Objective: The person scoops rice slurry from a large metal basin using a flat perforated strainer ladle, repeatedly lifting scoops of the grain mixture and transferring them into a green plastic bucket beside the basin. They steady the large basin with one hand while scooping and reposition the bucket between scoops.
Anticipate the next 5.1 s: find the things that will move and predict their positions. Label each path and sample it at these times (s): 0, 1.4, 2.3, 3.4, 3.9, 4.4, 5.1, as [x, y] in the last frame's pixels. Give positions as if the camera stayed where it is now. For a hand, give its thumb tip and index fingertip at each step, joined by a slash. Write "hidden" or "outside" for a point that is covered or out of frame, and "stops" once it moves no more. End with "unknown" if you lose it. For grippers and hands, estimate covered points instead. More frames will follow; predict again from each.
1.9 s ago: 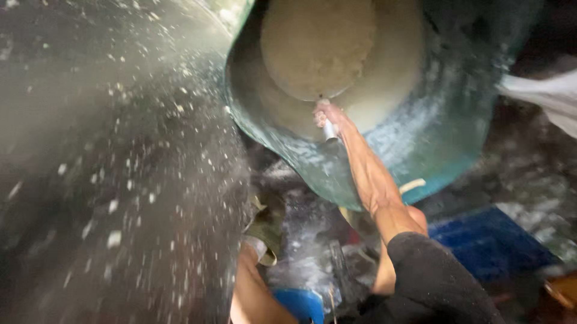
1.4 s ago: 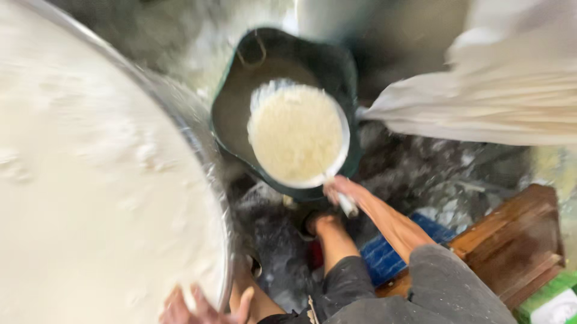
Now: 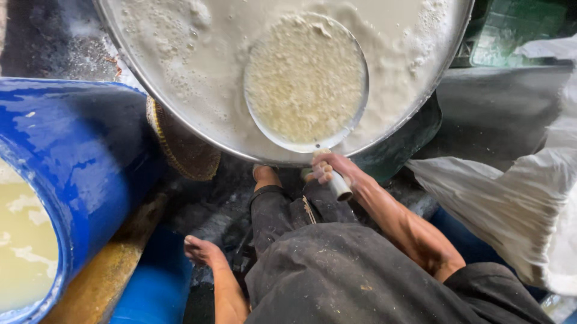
wide metal ladle: [307, 83] [404, 95] [354, 24] [338, 79] [443, 33] [397, 108] [384, 38]
left hand: [186, 235]/[183, 236] [181, 186]/[187, 188] [186, 180]/[184, 181] [180, 202]/[179, 205] [185, 178]/[185, 179] [179, 191]/[188, 194] [163, 183]/[164, 184]
right hand: [314, 162]/[319, 161] [372, 146]/[377, 147] [328, 88]/[327, 90] [314, 140]/[321, 144] [393, 83]/[395, 83] [364, 165]/[374, 168] [333, 84]/[331, 85]

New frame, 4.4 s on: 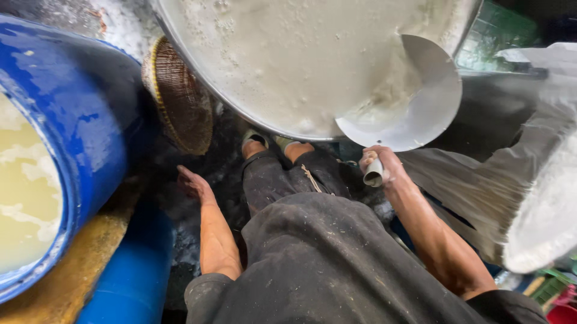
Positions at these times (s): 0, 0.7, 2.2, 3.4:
wide metal ladle: [404, 95] [401, 23] [436, 33] [395, 84]
left hand: [175, 161]/[182, 166] [161, 151]/[158, 153] [172, 143]/[173, 148] [207, 142]/[199, 145]
right hand: [365, 148]/[375, 151] [346, 64]/[344, 65] [376, 69]/[374, 71] [352, 99]/[356, 102]

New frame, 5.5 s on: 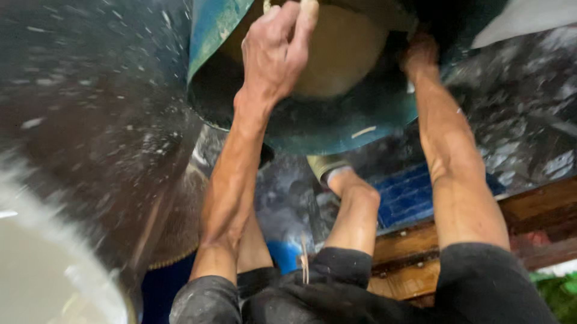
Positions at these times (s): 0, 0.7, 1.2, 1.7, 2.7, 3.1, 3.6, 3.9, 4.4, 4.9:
wide metal ladle: [374, 22] [308, 48] [291, 27] outside [226, 157] [40, 188] outside outside hidden outside
green plastic bucket with rope handle: hidden [349, 47] outside [172, 105] stops
right hand: [396, 36]/[429, 9] [305, 95]/[306, 95] [300, 95]/[303, 93] [339, 102]/[345, 95] [357, 296]/[366, 292] [210, 283]/[214, 278] [60, 277]/[58, 276] [6, 191]/outside [136, 116]/[129, 138] [138, 315]/outside

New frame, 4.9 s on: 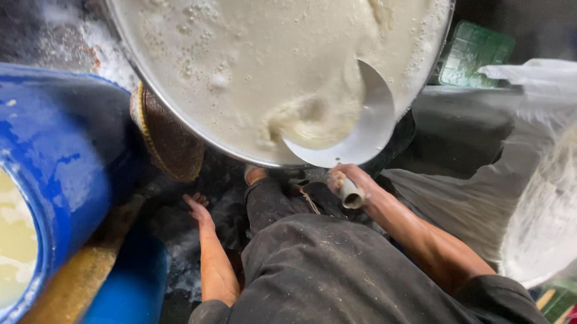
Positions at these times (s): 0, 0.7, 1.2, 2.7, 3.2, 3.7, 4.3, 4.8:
wide metal ladle: [343, 117] [401, 47] [406, 101] [379, 246] [373, 169] [352, 161] [337, 150] [325, 141]
green plastic bucket with rope handle: [399, 140] [399, 140] [399, 140] hidden hidden [394, 160] [382, 161] [382, 152]
right hand: [330, 169]/[341, 170] [352, 92]/[352, 93] [365, 158]/[368, 159] [340, 240]/[342, 239] [360, 191]/[362, 190] [353, 173]/[361, 170] [308, 170]/[306, 170] [313, 163]/[314, 164]

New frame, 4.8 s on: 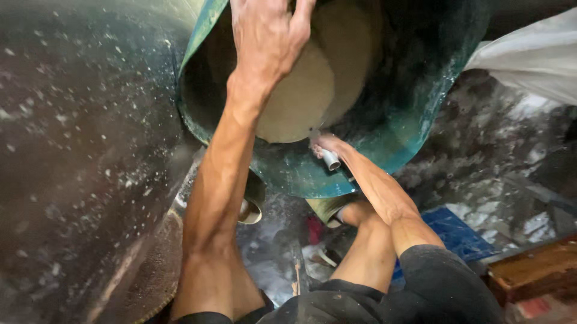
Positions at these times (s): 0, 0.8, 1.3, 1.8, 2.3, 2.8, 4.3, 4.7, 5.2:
wide metal ladle: [290, 92] [326, 73] [467, 143] [248, 246] outside outside outside outside hidden
green plastic bucket with rope handle: [325, 102] [307, 56] stops
right hand: [303, 142]/[304, 142] [366, 177]/[375, 169] [490, 323]/[495, 317] outside outside outside outside outside outside

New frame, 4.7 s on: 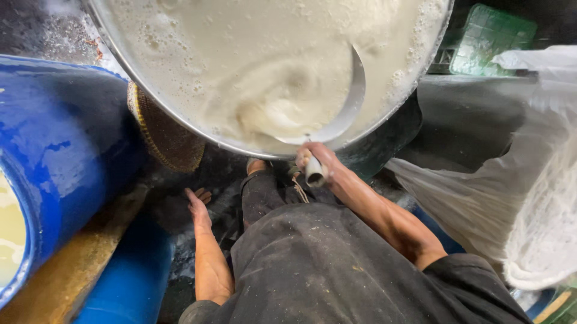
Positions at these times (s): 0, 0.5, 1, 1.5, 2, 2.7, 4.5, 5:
wide metal ladle: [311, 95] [400, 40] [401, 99] [333, 90] [416, 40] [403, 71] [369, 144] hidden
green plastic bucket with rope handle: [388, 140] [388, 140] [388, 140] [388, 140] [388, 140] [388, 140] [382, 149] [371, 161]
left hand: [184, 184]/[204, 183] [191, 177]/[211, 178] [195, 172]/[217, 171] [185, 177]/[207, 175] [190, 176]/[212, 174] [229, 166]/[240, 174] [393, 129]/[384, 129] [357, 169]/[354, 168]
right hand: [299, 146]/[307, 149] [342, 93]/[343, 93] [365, 155]/[372, 158] [308, 143]/[314, 147] [351, 99]/[354, 101] [345, 134]/[347, 137] [368, 166]/[383, 165] [343, 169]/[349, 167]

